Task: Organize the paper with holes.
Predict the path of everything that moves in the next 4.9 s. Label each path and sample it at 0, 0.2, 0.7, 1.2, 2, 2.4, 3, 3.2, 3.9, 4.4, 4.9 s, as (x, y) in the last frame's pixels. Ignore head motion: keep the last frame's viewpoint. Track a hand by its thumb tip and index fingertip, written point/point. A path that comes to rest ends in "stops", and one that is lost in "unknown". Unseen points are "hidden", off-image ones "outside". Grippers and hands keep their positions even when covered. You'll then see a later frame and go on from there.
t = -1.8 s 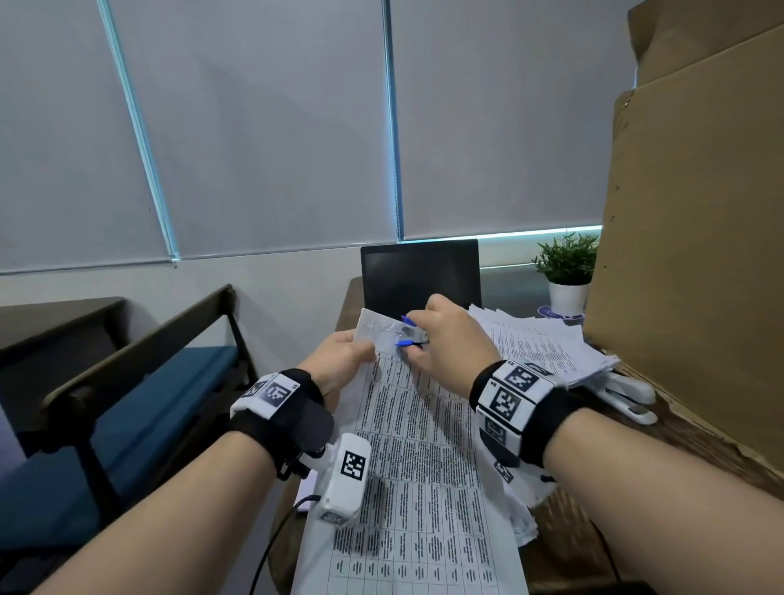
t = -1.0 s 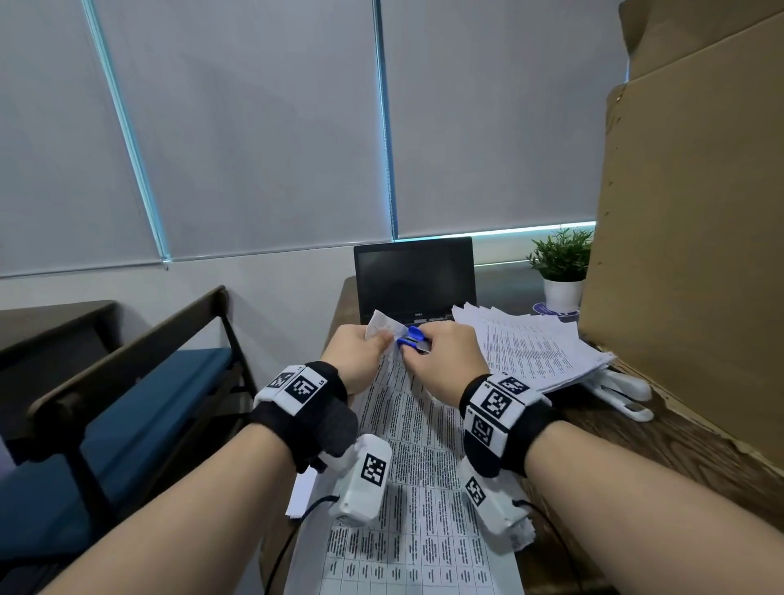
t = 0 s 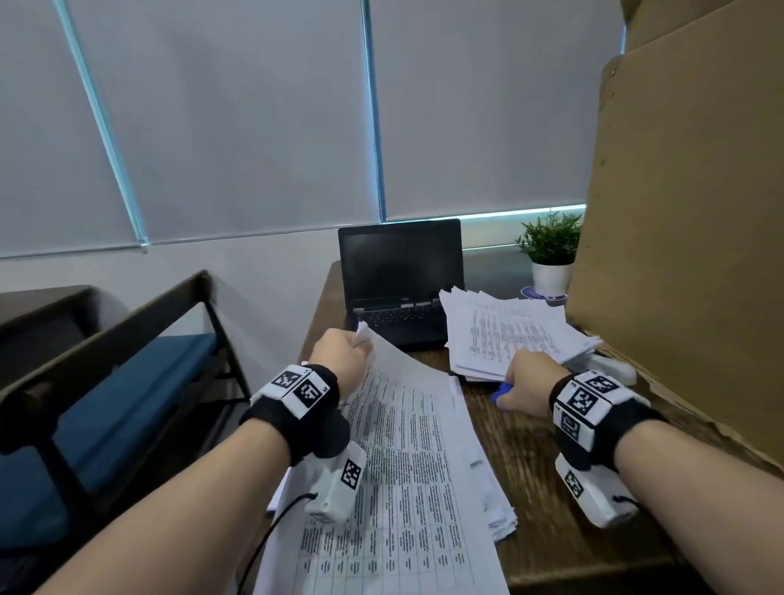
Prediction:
blue staple remover: (501, 391) (528, 423) (480, 399) (410, 378) (409, 384) (414, 388) (418, 387) (416, 387) (421, 381) (417, 382) (469, 301)
set of printed table sheets: (398, 464) (401, 463) (400, 454) (388, 457) (377, 458) (379, 461) (384, 461) (381, 461) (373, 453) (373, 413) (426, 335)
left hand: (367, 338)/(366, 365) (367, 350)/(370, 361) (349, 333)/(354, 338) (351, 339)/(347, 341) (335, 360)/(331, 349) (342, 358)/(343, 362) (344, 388)/(342, 378) (342, 384)/(355, 376) (341, 357)/(345, 359) (304, 319)/(301, 332) (365, 393)/(367, 388)
right hand: (499, 398)/(520, 392) (529, 436)/(546, 415) (477, 410)/(502, 409) (399, 389)/(404, 366) (393, 396)/(408, 382) (400, 400)/(413, 384) (405, 400)/(412, 382) (405, 400)/(413, 383) (407, 394)/(416, 378) (411, 386)/(413, 382) (462, 298)/(468, 302)

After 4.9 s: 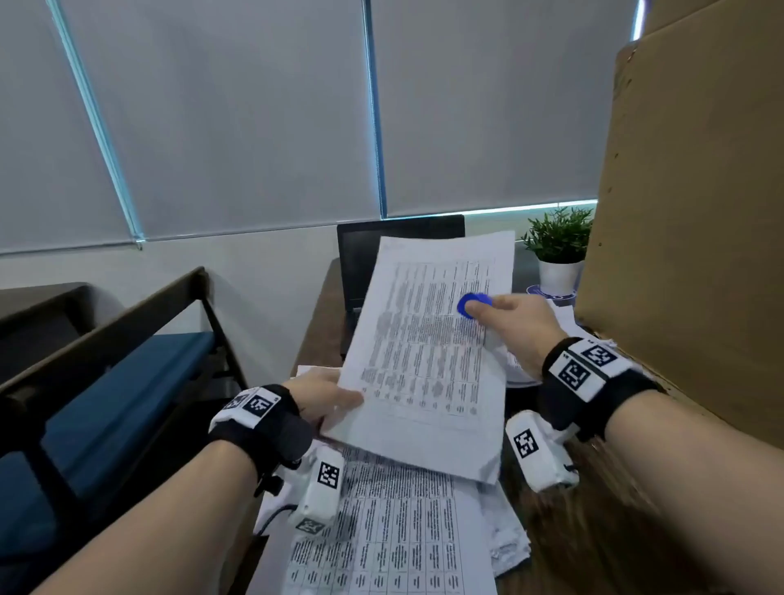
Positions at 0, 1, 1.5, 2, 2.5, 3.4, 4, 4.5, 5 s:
blue staple remover: (474, 304) (472, 374) (436, 437) (436, 440) (438, 441) (384, 340) (388, 335) (396, 336) (400, 341)
set of printed table sheets: (429, 343) (495, 341) stops
set of printed table sheets: (386, 515) (386, 515) (386, 515) (386, 515) (381, 477) (374, 507) (382, 513) (384, 515) (397, 515)
left hand: (363, 402)/(365, 395) (369, 390)/(363, 394) (329, 420)/(300, 406) (340, 428)/(317, 430) (361, 380)/(364, 368) (363, 330)/(381, 348) (367, 324)/(382, 346) (362, 330)/(378, 349) (371, 336)/(381, 355)
right hand: (467, 301)/(473, 305) (465, 380)/(488, 386) (434, 444)/(451, 435) (433, 444)/(445, 427) (437, 448)/(443, 432) (373, 348)/(393, 354) (376, 345)/(392, 336) (385, 338)/(405, 356) (396, 345)/(409, 366)

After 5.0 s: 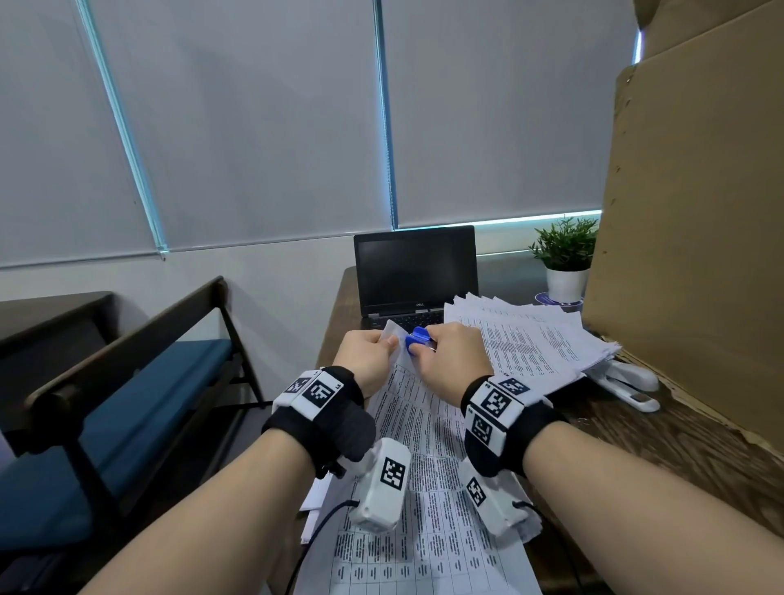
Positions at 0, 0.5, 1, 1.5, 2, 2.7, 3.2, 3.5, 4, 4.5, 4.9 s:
blue staple remover: (419, 339) (432, 341) (493, 367) (562, 436) (485, 384) (429, 372) (427, 373) (430, 373) (431, 376) (459, 377) (480, 338)
set of printed table sheets: (429, 470) (436, 466) (425, 472) (428, 476) (432, 478) (428, 481) (426, 483) (427, 483) (427, 484) (408, 454) (426, 399)
left hand: (393, 335)/(402, 352) (405, 334)/(415, 350) (392, 342)/(389, 360) (396, 357)/(403, 370) (397, 354)/(403, 357) (382, 358)/(385, 353) (380, 360)/(383, 360) (383, 358)/(387, 359) (385, 362)/(392, 361) (358, 349)/(363, 343) (374, 379)/(368, 376)
right hand: (415, 343)/(428, 361) (428, 344)/(427, 355) (494, 373)/(501, 380) (568, 440)/(577, 423) (473, 398)/(503, 394) (418, 386)/(439, 387) (411, 385)/(435, 384) (414, 386)/(432, 382) (415, 390)/(436, 386) (452, 382)/(462, 369) (468, 341)/(474, 346)

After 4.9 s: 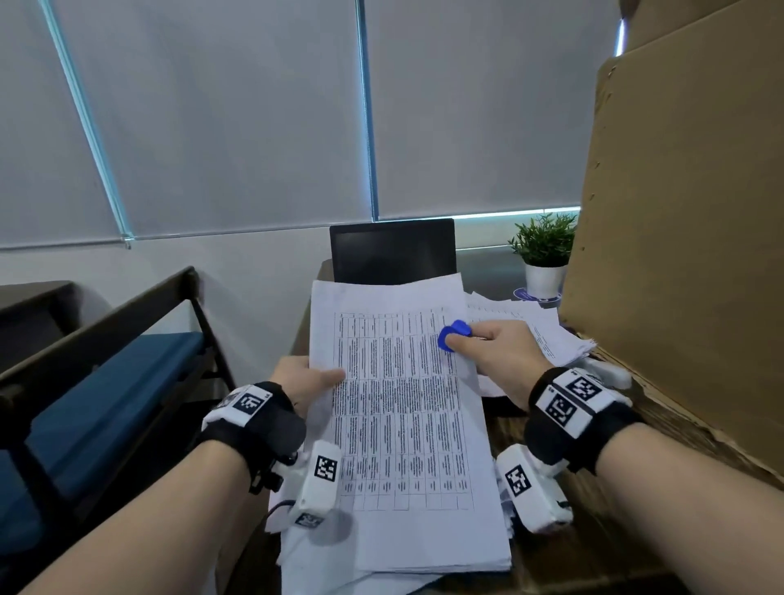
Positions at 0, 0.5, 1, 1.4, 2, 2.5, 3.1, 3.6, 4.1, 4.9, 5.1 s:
blue staple remover: (454, 335) (489, 321) (529, 345) (531, 344) (542, 336) (524, 322) (524, 340) (529, 371) (527, 303) (562, 281) (565, 283)
set of printed table sheets: (505, 314) hidden hidden hidden (461, 303) (452, 301) (446, 273) (385, 244) (438, 235) hidden hidden
set of printed table sheets: (398, 399) (451, 353) (495, 347) (500, 348) (503, 334) (489, 334) (469, 322) (406, 278) (471, 280) (561, 246) (566, 248)
left hand: (344, 377)/(338, 373) (385, 361)/(395, 356) (451, 353)/(435, 346) (457, 354)/(456, 348) (432, 332)/(444, 328) (412, 339)/(414, 329) (425, 344)/(419, 328) (374, 311)/(362, 299) (414, 319)/(410, 296) (466, 351)/(439, 349) (435, 347)/(430, 348)
right hand: (443, 338)/(449, 344) (485, 321)/(494, 332) (520, 345)/(548, 348) (524, 347)/(560, 341) (535, 342)/(567, 339) (516, 329)/(520, 324) (517, 343)/(532, 351) (527, 375)/(551, 361) (522, 300)/(520, 308) (553, 282)/(567, 293) (556, 284)/(571, 297)

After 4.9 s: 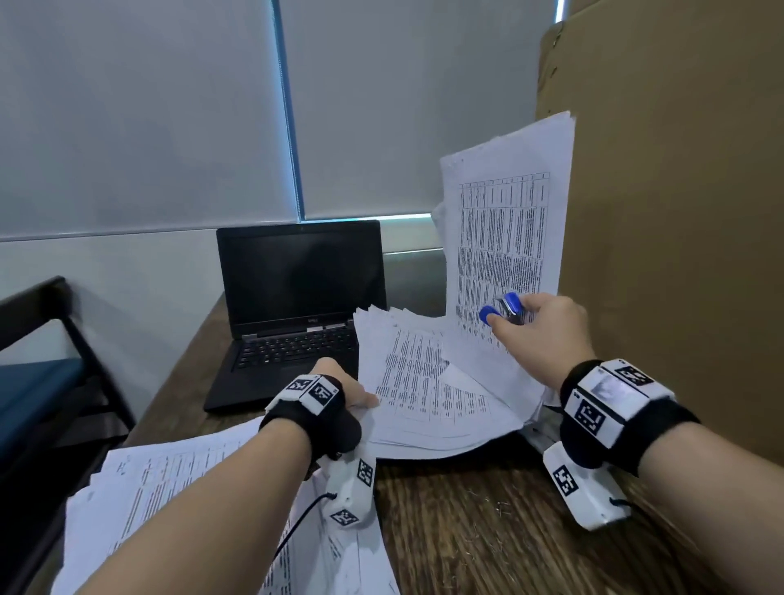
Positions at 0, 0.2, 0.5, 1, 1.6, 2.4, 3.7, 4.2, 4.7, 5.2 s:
blue staple remover: (505, 310) (508, 312) (504, 313) (485, 304) (495, 308) (502, 308) hidden (464, 299) (471, 346) (426, 420)
set of printed table sheets: (502, 264) (508, 265) (500, 266) (478, 260) (498, 265) (482, 319) hidden (433, 309) (433, 372) (434, 381)
printed sheet with punched holes: (419, 380) (405, 369) (368, 355) (275, 378) (311, 371) (273, 342) stops
printed sheet with punched holes: hidden hidden hidden (410, 392) (410, 392) hidden (292, 377) (300, 396) (277, 402) (277, 402)
left hand: (386, 400)/(354, 396) (346, 395)/(341, 396) (297, 394)/(287, 388) (205, 404)/(200, 403) (293, 379)/(283, 384) unknown
right hand: (493, 312)/(511, 326) (497, 315)/(516, 331) (493, 315)/(516, 334) (471, 304)/(490, 321) (480, 308)/(501, 324) (487, 311)/(515, 326) unknown

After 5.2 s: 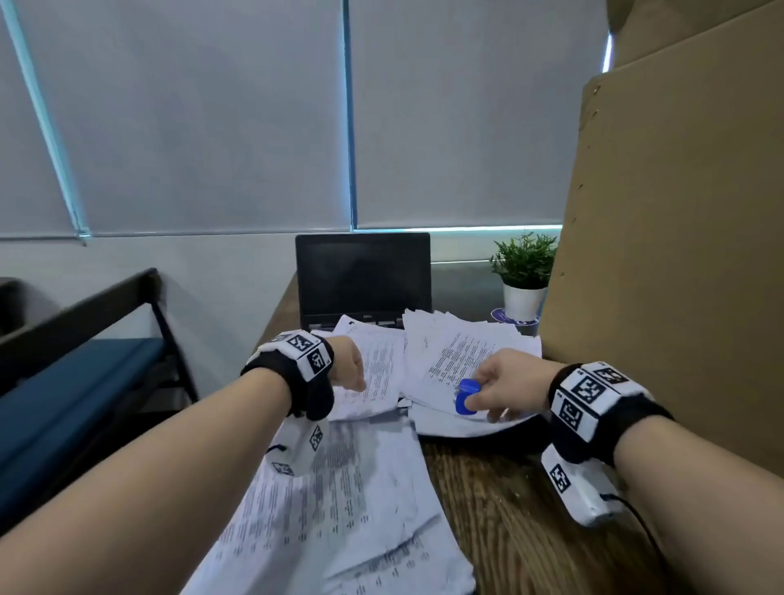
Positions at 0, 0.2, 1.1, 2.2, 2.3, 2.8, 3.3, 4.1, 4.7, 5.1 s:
blue staple remover: (468, 396) (432, 446) (390, 496) (373, 492) (377, 491) (384, 438) (314, 403) (304, 403) (340, 394) (342, 379)
set of creased printed sheets: (312, 485) (312, 485) (313, 474) (306, 470) (305, 472) (306, 474) (316, 479) (324, 494) (341, 493) (336, 493)
left hand: (366, 381)/(359, 379) (316, 484)/(318, 465) (234, 470)/(201, 436) (234, 389)/(236, 400) (242, 388)/(240, 395) (227, 395)/(253, 381) (258, 389)/(284, 380) (288, 384)/(303, 403) (309, 373)/(308, 400) (305, 362)/(293, 401)
right hand: (466, 404)/(478, 405) (431, 457)/(453, 454) (385, 503)/(412, 487) (373, 498)/(396, 483) (374, 500)/(398, 486) (371, 460)/(389, 442) (304, 421)/(318, 421) (302, 405)/(309, 390) (328, 391)/(337, 422) (334, 381)/(329, 390)

